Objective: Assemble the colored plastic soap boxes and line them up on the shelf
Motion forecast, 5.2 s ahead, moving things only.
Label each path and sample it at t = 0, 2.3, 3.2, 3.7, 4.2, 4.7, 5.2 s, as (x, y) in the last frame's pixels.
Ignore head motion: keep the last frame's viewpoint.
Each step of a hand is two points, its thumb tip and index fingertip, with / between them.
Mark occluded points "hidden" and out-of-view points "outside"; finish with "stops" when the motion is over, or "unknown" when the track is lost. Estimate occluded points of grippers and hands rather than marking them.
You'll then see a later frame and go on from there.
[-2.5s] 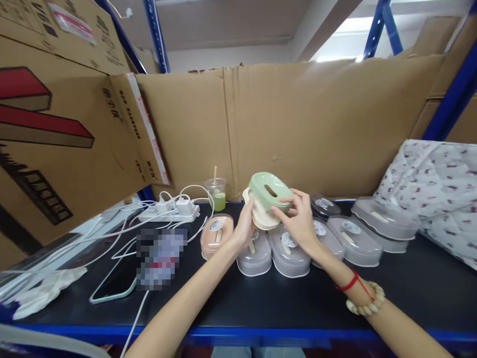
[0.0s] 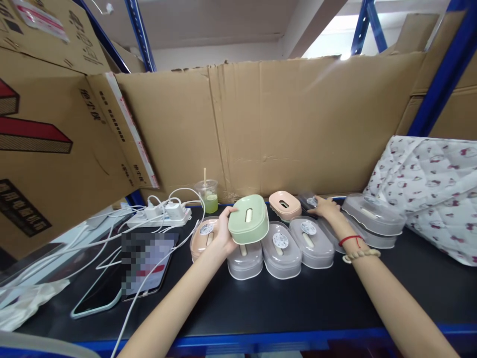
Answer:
green slotted soap box shell: (249, 219) (395, 197) (372, 201) stops
clear lid with sticker: hidden (398, 188) (373, 194) stops
pink slotted soap box shell: (285, 205) (285, 205) (283, 203) (280, 203) (280, 203) (280, 205) (241, 196)
cream soap box insert: hidden (250, 207) (250, 207) (242, 210) (227, 205) (238, 208) (238, 218)
left hand: (238, 210)/(240, 211) (266, 214)/(256, 202) (226, 215)/(224, 214) (229, 204)/(233, 200) (225, 203)/(226, 195) (230, 200)/(232, 198) (239, 196)/(238, 191)

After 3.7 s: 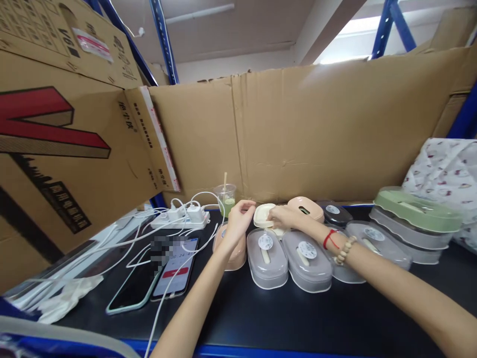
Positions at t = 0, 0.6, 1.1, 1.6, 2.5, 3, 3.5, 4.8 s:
pink slotted soap box shell: (305, 210) (305, 210) (303, 211) (269, 201) (279, 202) (282, 204) (279, 205) (270, 216)
cream soap box insert: (265, 215) (253, 209) (266, 212) (267, 223) (279, 204) (282, 205) (280, 205) (267, 212)
left hand: (252, 208)/(256, 204) (249, 207)/(249, 199) (254, 204)/(256, 202) (266, 200)/(262, 196) (272, 202)/(275, 195) (263, 206)/(273, 198) (268, 201)/(271, 197) (258, 205)/(262, 202)
right hand: (261, 217)/(267, 219) (278, 217)/(276, 200) (299, 217)/(304, 220) (277, 220)/(281, 215) (287, 206)/(286, 189) (277, 223)/(278, 201) (274, 230)/(279, 199) unknown

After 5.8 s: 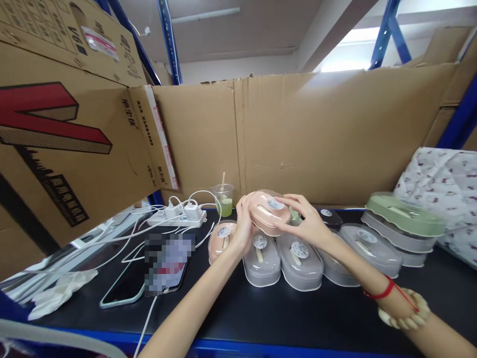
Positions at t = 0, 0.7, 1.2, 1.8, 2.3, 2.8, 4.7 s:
pink slotted soap box shell: (268, 214) (267, 213) (266, 215) (269, 215) (339, 213) (374, 239) (375, 239)
clear lid with sticker: (270, 206) (268, 205) (267, 207) (269, 208) (342, 204) (374, 230) (375, 230)
green slotted soap box shell: (295, 216) (295, 216) (295, 216) (295, 216) (295, 216) (295, 216) (254, 203)
cream soap box insert: hidden hidden hidden hidden (276, 222) (276, 222) (254, 203)
left hand: (249, 199)/(251, 195) (254, 198)/(247, 199) (254, 202)/(249, 199) (253, 202)/(252, 199) (256, 202)/(265, 200) (259, 207)/(265, 208) (252, 199)/(248, 198)
right hand: (275, 222)/(274, 200) (268, 222)/(266, 199) (266, 226)/(266, 201) (267, 234)/(268, 204) (358, 229)/(339, 208) (372, 255)/(367, 233) (257, 201)/(265, 182)

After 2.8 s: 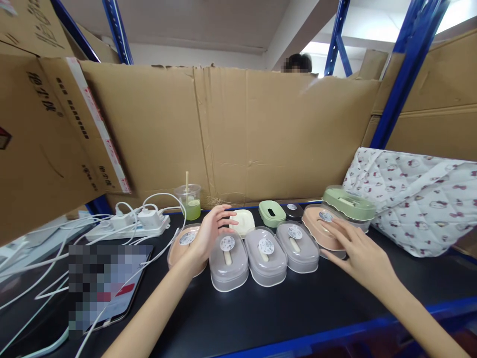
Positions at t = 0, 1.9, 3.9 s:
green slotted soap box shell: (271, 212) (217, 204) (229, 222)
cream soap box insert: (241, 222) (218, 204) (229, 219)
left hand: (224, 208)/(230, 208) (216, 200)/(213, 199) (230, 213)/(224, 212)
right hand: (325, 243)/(321, 223) (221, 201)/(232, 180) (254, 204)/(259, 202)

